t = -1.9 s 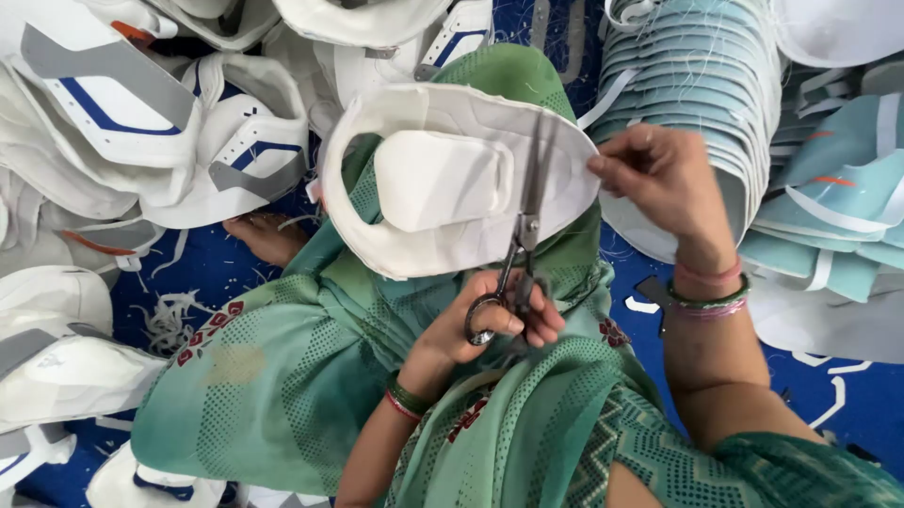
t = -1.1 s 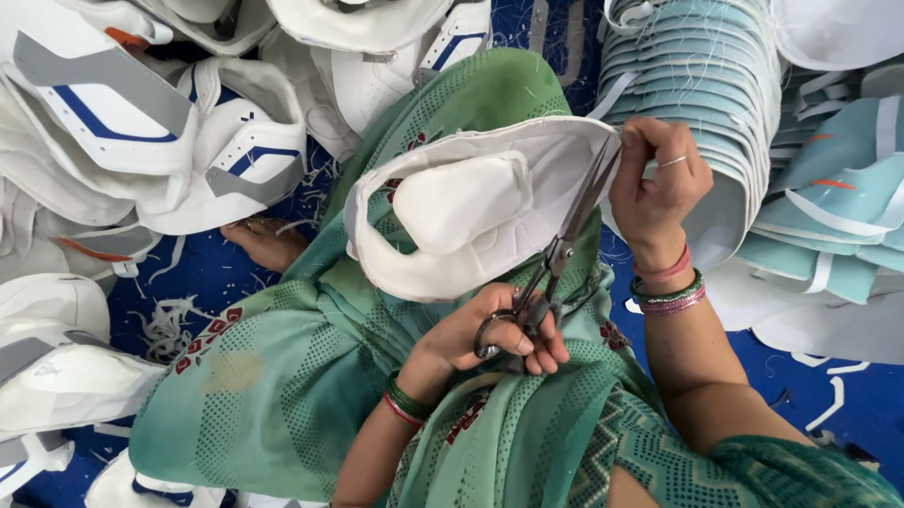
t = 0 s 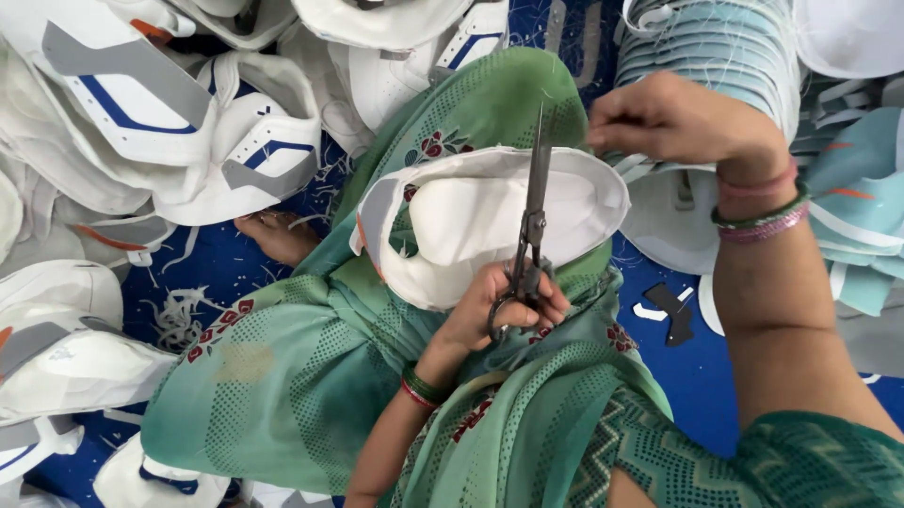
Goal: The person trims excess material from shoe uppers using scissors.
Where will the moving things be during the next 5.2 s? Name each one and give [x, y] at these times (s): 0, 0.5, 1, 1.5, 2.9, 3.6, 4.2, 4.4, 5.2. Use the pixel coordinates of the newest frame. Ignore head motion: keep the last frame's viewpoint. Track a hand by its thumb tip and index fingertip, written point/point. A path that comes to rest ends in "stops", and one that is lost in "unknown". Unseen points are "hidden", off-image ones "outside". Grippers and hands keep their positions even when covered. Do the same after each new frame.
large metal scissors: [534, 226] [537, 238] [490, 248] [506, 250] [231, 196] [256, 228] [271, 230] [271, 257] [391, 260]
white shoe upper with grey and blue panels: [487, 223] [487, 216] [469, 221] [466, 212] [437, 123] [489, 114] [506, 110] [519, 107] [501, 107]
left hand: [530, 317]/[545, 292] [526, 333]/[540, 320] [515, 337]/[526, 304] [494, 343]/[520, 324] [370, 228]/[349, 201] [373, 241]/[329, 218] [381, 243]/[357, 231] [355, 250]/[328, 243] [445, 305]/[431, 290]
right hand: [599, 151]/[590, 159] [640, 101]/[634, 117] [525, 158]/[524, 126] [548, 93]/[547, 96] [609, 131]/[531, 96] [482, 215]/[465, 131] [494, 200]/[485, 109] [506, 182]/[503, 74] [507, 215]/[485, 127]

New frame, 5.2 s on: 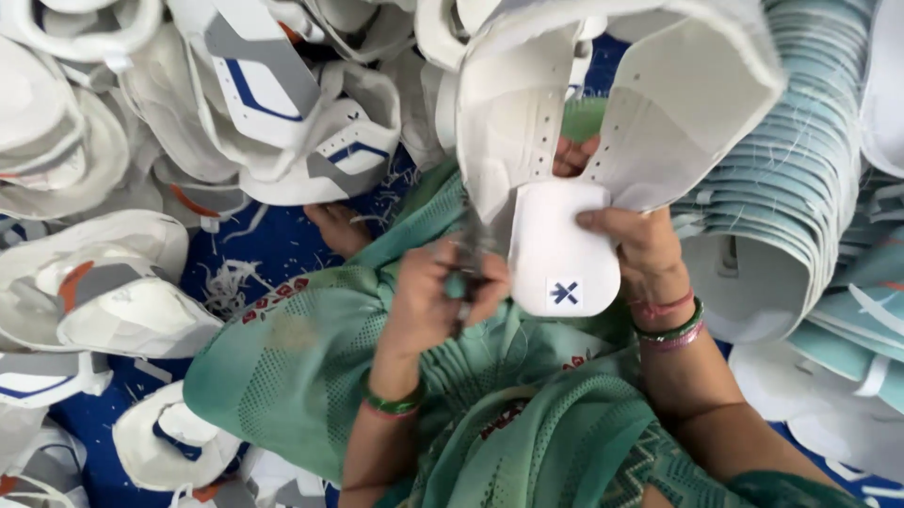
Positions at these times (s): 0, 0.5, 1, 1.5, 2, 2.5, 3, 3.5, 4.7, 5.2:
large metal scissors: [470, 247] [405, 236] [415, 215] [381, 192] [404, 196] [433, 180] [352, 160] [336, 173] [327, 171] [358, 243]
white shoe upper with grey and blue panels: [600, 134] [646, 121] [654, 111] [657, 114] [651, 117] [562, 102] [482, 175] [460, 161] [428, 142] [519, 141]
left hand: [510, 299]/[500, 282] [377, 280]/[367, 259] [398, 265]/[384, 239] [314, 229]/[313, 208] [343, 250]/[337, 216] [537, 288]/[480, 195] [452, 213]/[439, 176] [439, 218]/[436, 176] [436, 225]/[420, 184] [454, 259]/[410, 242]
right hand: [582, 230]/[580, 149] [621, 207]/[626, 118] [629, 217]/[628, 125] [618, 223]/[629, 131] [622, 226]/[625, 140] [638, 197]/[621, 127] [727, 114]/[707, 120] [513, 305]/[570, 139] [462, 340]/[490, 180] [621, 200]/[553, 187]

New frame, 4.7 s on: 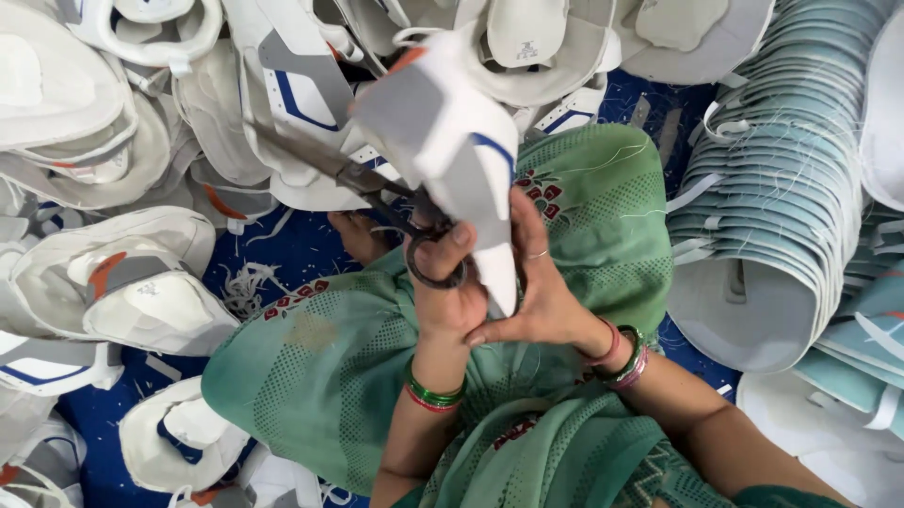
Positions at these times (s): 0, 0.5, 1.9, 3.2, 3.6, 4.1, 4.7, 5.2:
large metal scissors: [356, 176] [378, 247] [464, 231] [474, 224] [447, 239] [450, 237] [338, 178] [433, 181]
white shoe upper with grey and blue panels: [452, 155] [539, 158] [565, 122] [544, 131] [567, 120] [567, 121] [510, 155] [476, 142]
left hand: [454, 233]/[440, 195] [467, 267]/[427, 249] [429, 290]/[412, 253] [436, 287]/[430, 268] [415, 297]/[393, 259] [401, 295]/[396, 260] [422, 230]/[412, 193] [455, 274]/[470, 243]
right hand: [472, 344]/[507, 194] [631, 216]/[567, 202] [597, 157]/[595, 123] [577, 172]/[578, 137] [604, 141]/[585, 118] [600, 147]/[581, 123] [598, 264]/[552, 161] [477, 233]/[498, 151]

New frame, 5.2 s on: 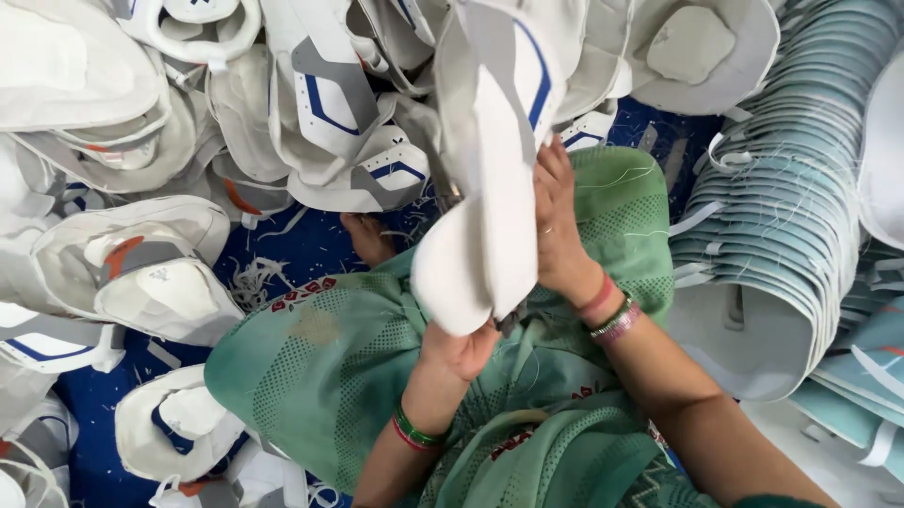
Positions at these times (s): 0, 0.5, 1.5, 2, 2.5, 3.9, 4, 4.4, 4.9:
large metal scissors: [449, 190] [358, 232] [363, 274] [371, 260] [373, 268] [461, 272] stops
white shoe upper with grey and blue panels: [494, 155] [511, 187] [579, 201] [559, 231] [559, 233] [553, 229] stops
left hand: [465, 281]/[480, 253] [433, 262]/[396, 242] [370, 320]/[346, 292] [409, 299]/[388, 263] [416, 313]/[396, 269] [432, 316]/[417, 281] [427, 313]/[412, 280] [435, 315]/[415, 277] [432, 321]/[422, 289]
right hand: [489, 243]/[518, 165] [597, 237]/[546, 177] [653, 154]/[609, 144] [605, 199]/[596, 168] [606, 198]/[592, 165] [603, 206]/[603, 186] [600, 210]/[601, 186] [600, 213]/[600, 189] [589, 218]/[587, 195]

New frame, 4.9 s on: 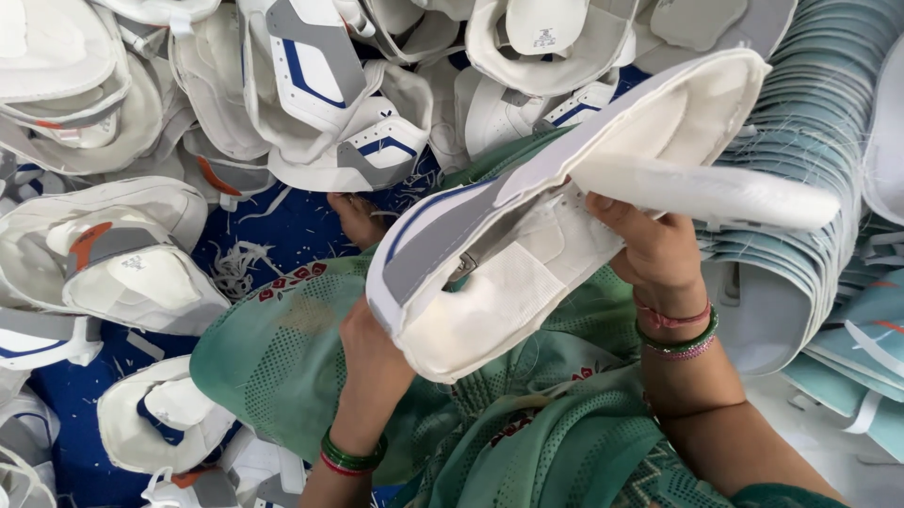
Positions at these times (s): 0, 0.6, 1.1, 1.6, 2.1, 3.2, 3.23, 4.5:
large metal scissors: [465, 264] [433, 267] [370, 255] [380, 267] [307, 220] [322, 273] [352, 262] [552, 104]
white shoe upper with grey and blue panels: [558, 219] [597, 220] [566, 213] [556, 184] [471, 235] outside outside outside
left hand: [435, 313]/[424, 280] [415, 304]/[409, 266] [394, 283]/[377, 262] [399, 281]/[386, 272] [389, 271]/[374, 248] [391, 292]/[369, 271] [404, 292]/[385, 269] [567, 206]/[582, 163]
right hand: [600, 207]/[598, 182] [632, 171]/[611, 147] [618, 181]/[603, 151] [622, 144]/[604, 124] [521, 258]/[512, 264] [482, 78]/[485, 73] [485, 77]/[492, 72] outside

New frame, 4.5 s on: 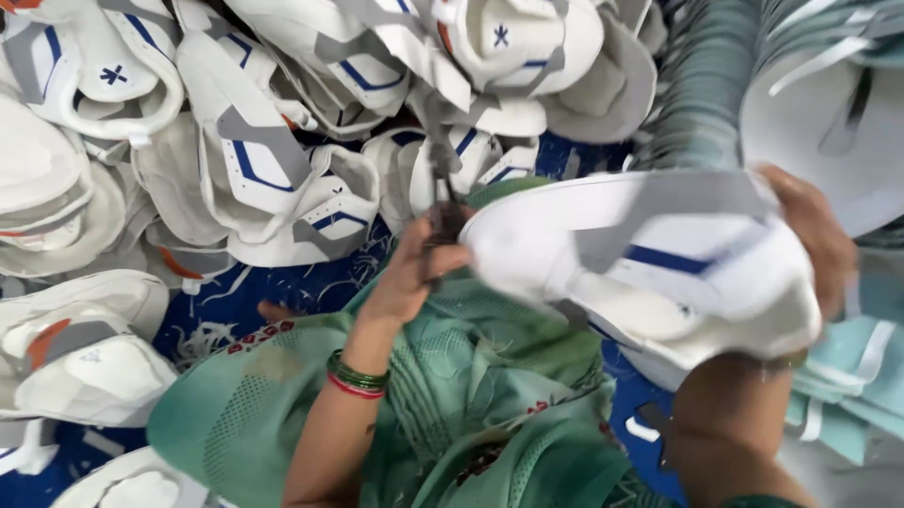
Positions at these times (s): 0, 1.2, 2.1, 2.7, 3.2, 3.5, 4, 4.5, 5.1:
large metal scissors: [442, 176] [434, 269] [417, 282] [427, 297] [464, 282] [471, 280] [402, 267] [418, 275] [454, 240]
white shoe upper with grey and blue panels: [650, 261] [522, 227] [528, 234] [528, 234] [519, 229] [520, 231] [511, 229] [526, 231] [533, 232]
left hand: [469, 260]/[479, 220] [456, 314]/[450, 300] [391, 320]/[381, 291] [387, 328]/[380, 298] [414, 292]/[417, 276] [420, 292]/[423, 272] [383, 314]/[371, 279] [388, 317]/[377, 289] [403, 260]/[406, 233]
right hand: [728, 230]/[741, 203] [525, 284]/[521, 271] [658, 223]/[691, 212] [620, 205]/[629, 200] [557, 268]/[560, 261] [555, 268]/[563, 263] [514, 245]/[509, 232] [528, 223]/[531, 219] [542, 208]/[545, 212]

